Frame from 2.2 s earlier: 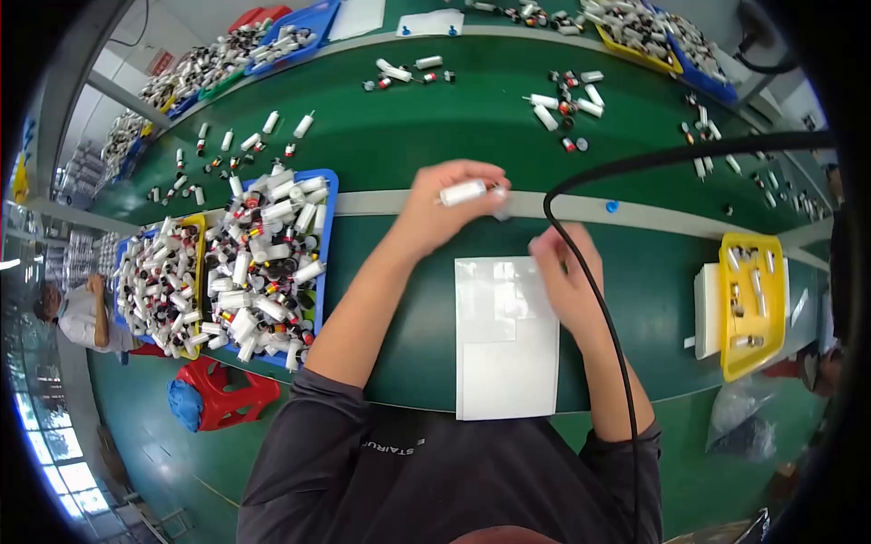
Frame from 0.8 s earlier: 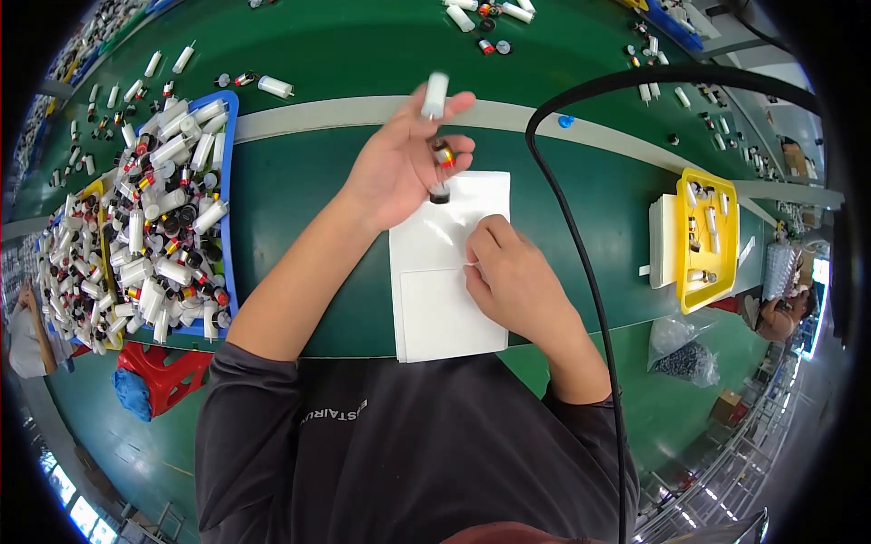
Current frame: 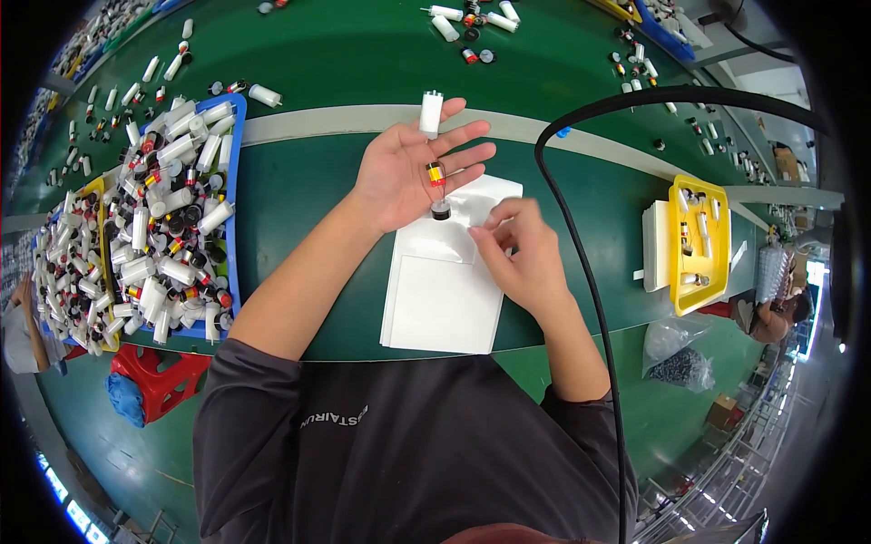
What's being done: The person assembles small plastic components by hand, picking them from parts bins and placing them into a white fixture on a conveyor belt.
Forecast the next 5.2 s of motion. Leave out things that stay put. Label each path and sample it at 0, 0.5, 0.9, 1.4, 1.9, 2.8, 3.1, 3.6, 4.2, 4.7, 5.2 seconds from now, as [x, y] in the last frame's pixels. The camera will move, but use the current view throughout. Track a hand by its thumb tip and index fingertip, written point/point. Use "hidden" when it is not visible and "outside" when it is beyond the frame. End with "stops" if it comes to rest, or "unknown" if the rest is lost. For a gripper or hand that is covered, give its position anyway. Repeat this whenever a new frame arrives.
white cylinder assembly with black cap: [434, 150] [462, 143] [460, 141] [456, 143] [454, 152] [456, 158] [479, 160] [395, 111] [276, 62] stops
white cylinder assembly with black cap: [459, 41] [459, 41] [459, 41] [459, 41] [459, 41] [459, 41] [459, 41] [459, 41] [371, 9] [447, 140] [467, 137]
small white label: [476, 223] [497, 137] [503, 129] [498, 130] [478, 162] [477, 160] hidden hidden hidden hidden hidden
small white label: hidden hidden hidden hidden hidden hidden hidden hidden hidden [475, 265] [483, 121]
left hand: [426, 129]/[462, 106] [445, 130]/[473, 112] [473, 164]/[477, 122] [469, 160]/[477, 126] [469, 171]/[483, 136] [477, 169]/[487, 141] [471, 145]/[482, 117] [324, 26]/[324, 7] [363, 14]/outside [441, 122]/[459, 103] [447, 119]/[483, 109]
right hand: [476, 245]/[498, 223] [472, 185]/[498, 149] [486, 177]/[502, 140] [477, 179]/[502, 144] [488, 161]/[492, 157] [489, 154]/[496, 143] [515, 165]/[522, 144] [476, 276]/[476, 247] [478, 277]/[483, 262] [477, 272]/[484, 259] [460, 175]/[488, 145]

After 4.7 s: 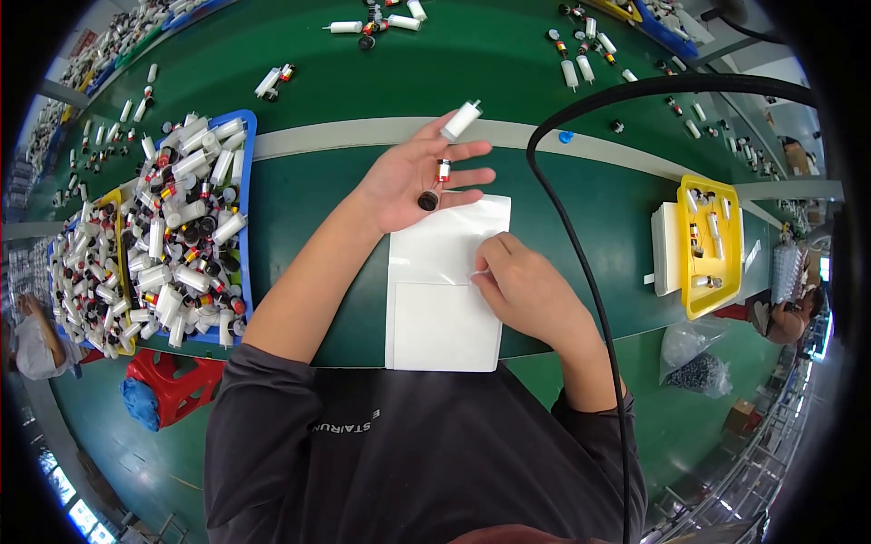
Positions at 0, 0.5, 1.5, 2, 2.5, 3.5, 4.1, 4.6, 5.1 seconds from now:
white cylinder assembly with black cap: [449, 152] [466, 149] [456, 140] [458, 146] [466, 160] [363, 45] stops
white cylinder assembly with black cap: [357, 29] [357, 29] [357, 29] [357, 29] [357, 29] [357, 29] [420, 112] [454, 162] [453, 161]
small white label: [480, 273] [483, 132] [499, 135] [488, 162] [478, 167] hidden hidden hidden hidden
left hand: [443, 134]/[462, 115] [448, 131]/[484, 120] [474, 160]/[479, 132] [474, 164]/[483, 136] [475, 177]/[489, 144] [333, 36]/[327, 13] outside [435, 111]/[469, 126] [437, 113]/[475, 126]
right hand: [482, 281]/[489, 268] [463, 185]/[489, 156] [485, 171]/[508, 144] [497, 168]/[502, 161] [489, 163]/[490, 162] [488, 268]/[487, 243] [498, 285]/[498, 272] [501, 280]/[505, 272] [492, 272]/[495, 267]

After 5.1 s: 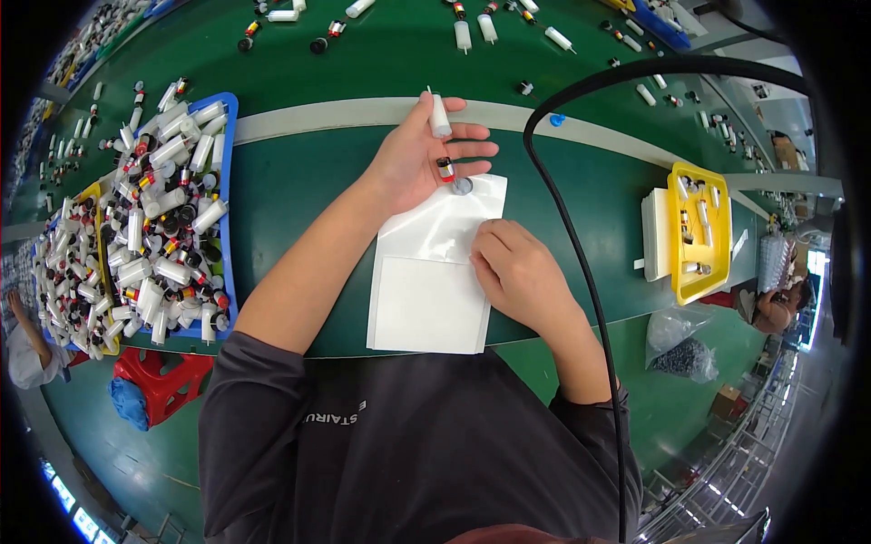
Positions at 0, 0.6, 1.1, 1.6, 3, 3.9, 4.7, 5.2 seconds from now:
white cylinder assembly with black cap: [444, 143] [436, 135] [467, 109] [471, 120] [476, 140] [489, 144] [272, 38] [239, 41]
bunch of white cylinder assemblies: [278, 16] [278, 16] [278, 16] [278, 16] [278, 16] [278, 16] [278, 16] [170, 55]
small white label: hidden [515, 191] [501, 108] [497, 118] [478, 156] [479, 147] hidden hidden
left hand: [425, 94]/[464, 107] [411, 91]/[453, 97] [459, 139]/[475, 100] [470, 148]/[474, 107] [470, 161]/[489, 123] [473, 163]/[486, 120] [298, 39]/[282, 36] [165, 64]/[163, 61]
right hand: [483, 257]/[486, 252] [496, 215]/[510, 203] [466, 161]/[511, 127] [477, 164]/[505, 134] [492, 146]/[492, 145] [497, 138]/[500, 131] [481, 177]/[492, 171] [470, 179]/[478, 174]

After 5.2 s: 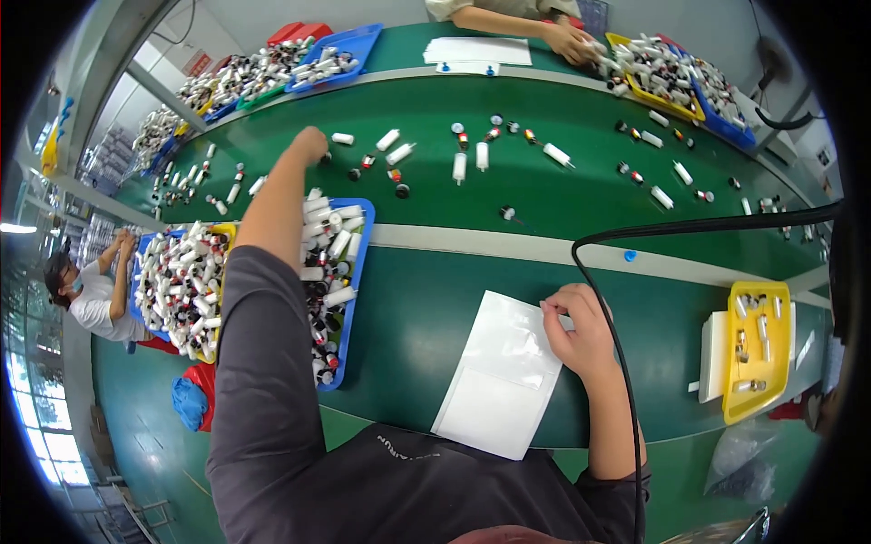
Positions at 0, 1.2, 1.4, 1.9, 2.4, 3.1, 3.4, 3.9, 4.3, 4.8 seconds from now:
bunch of white cylinder assemblies: [331, 144] [334, 203] [320, 238] hidden hidden hidden hidden hidden hidden hidden
white cylinder assembly with black cap: [542, 144] [542, 144] [542, 144] [542, 144] [523, 139] [544, 267] [542, 264] [538, 260] [528, 252] [551, 248]
small white label: hidden hidden hidden hidden hidden hidden [551, 376] [623, 306] [589, 234] [588, 242]
left hand: [322, 144]/[319, 139] [315, 214]/[324, 167] [292, 265]/[297, 222] [445, 119]/[450, 98] [510, 139]/[513, 132] [551, 264]/[556, 267] [551, 261]/[557, 263] [544, 254]/[559, 258] [529, 253]/[558, 232] [555, 268]/[563, 240]
right hand: [550, 308]/[555, 305] [552, 322]/[555, 314] [533, 284]/[539, 258] [599, 234]/[598, 219] [717, 327]/[725, 311] [551, 385]/[556, 373] [555, 385]/[558, 373] [605, 334]/[624, 314] [544, 292]/[581, 244] [567, 288]/[579, 250]

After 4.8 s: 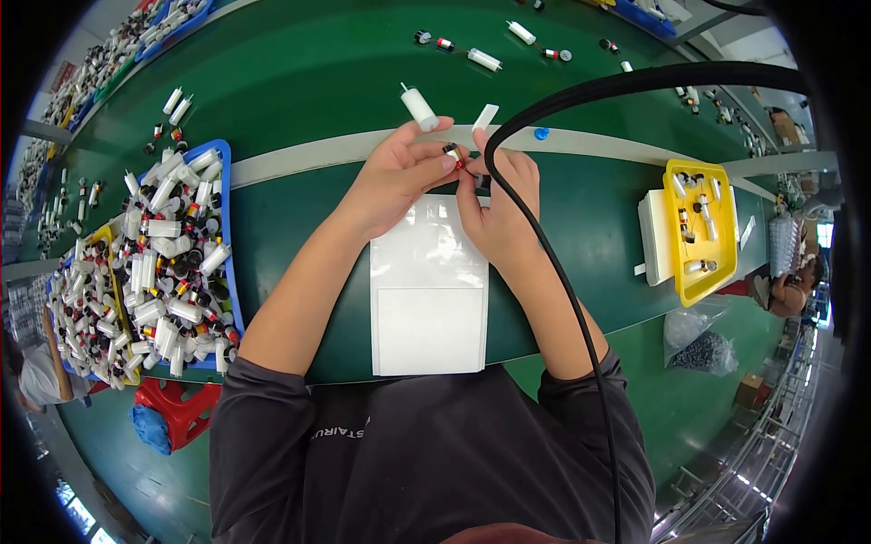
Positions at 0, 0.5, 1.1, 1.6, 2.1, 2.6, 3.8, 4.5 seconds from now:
white cylinder assembly with black cap: [438, 135] [424, 144] [432, 157] [435, 168] [412, 150] [231, 131] stops
white cylinder assembly with black cap: [463, 50] [463, 50] [463, 50] [463, 50] [463, 50] [463, 50] [376, 144] [431, 133]
small white label: [485, 118] [481, 142] [455, 165] [457, 165] hidden hidden hidden hidden
small white label: hidden hidden hidden hidden hidden hidden [437, 184] [474, 126]
left hand: [449, 157]/[451, 123] [444, 161]/[450, 125] [456, 168]/[465, 134] [453, 173]/[461, 135] [402, 120]/[405, 98] [326, 78]/[338, 45] [374, 114]/[411, 116] [440, 158]/[433, 117]
right hand: [469, 177]/[475, 129] [476, 166]/[488, 149] [467, 160]/[469, 160] [470, 161]/[486, 146] [424, 246]/[428, 227] [407, 328]/[402, 314] [434, 225]/[445, 205] [454, 176]/[480, 138]

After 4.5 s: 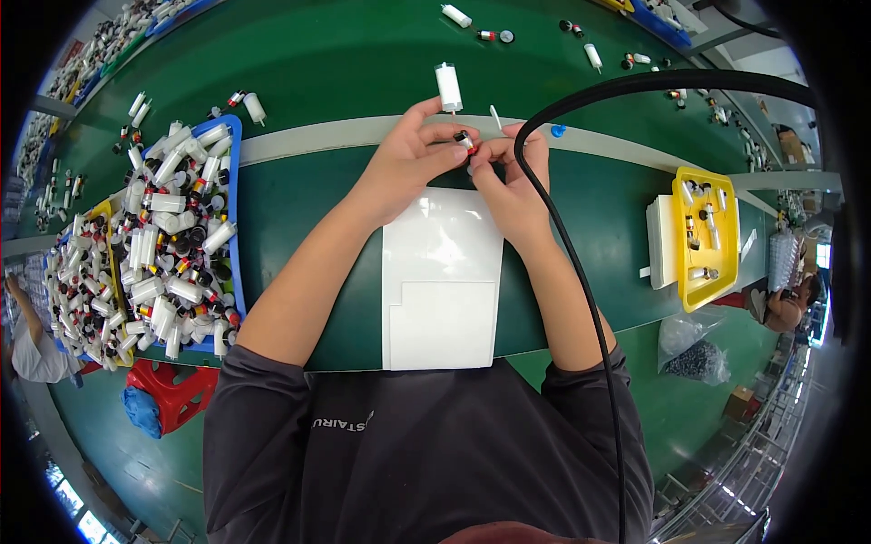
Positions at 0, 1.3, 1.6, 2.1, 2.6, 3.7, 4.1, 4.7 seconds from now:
white cylinder assembly with black cap: [457, 120] [478, 142] [493, 152] [347, 36] [247, 72] stops
white cylinder assembly with black cap: [476, 27] [476, 27] [476, 27] [476, 27] [476, 27] [432, 2] [416, 96] [458, 134]
small white label: [495, 118] [471, 154] [473, 163] hidden hidden hidden hidden hidden
small white label: hidden hidden hidden hidden hidden [442, 255] [493, 100] [498, 106]
left hand: [460, 147]/[453, 105] [464, 160]/[476, 117] [470, 166]/[484, 125] [345, 51]/[331, 23] [395, 41]/[417, 18] [420, 12]/[420, 16] [420, 106]/[442, 90] [461, 158]/[474, 111]
right hand: [472, 166]/[500, 130] [481, 148]/[484, 144] [484, 153]/[490, 140] [417, 299]/[416, 272] [415, 304]/[422, 290] [452, 257]/[459, 250] [447, 170]/[498, 114] [456, 179]/[491, 123]

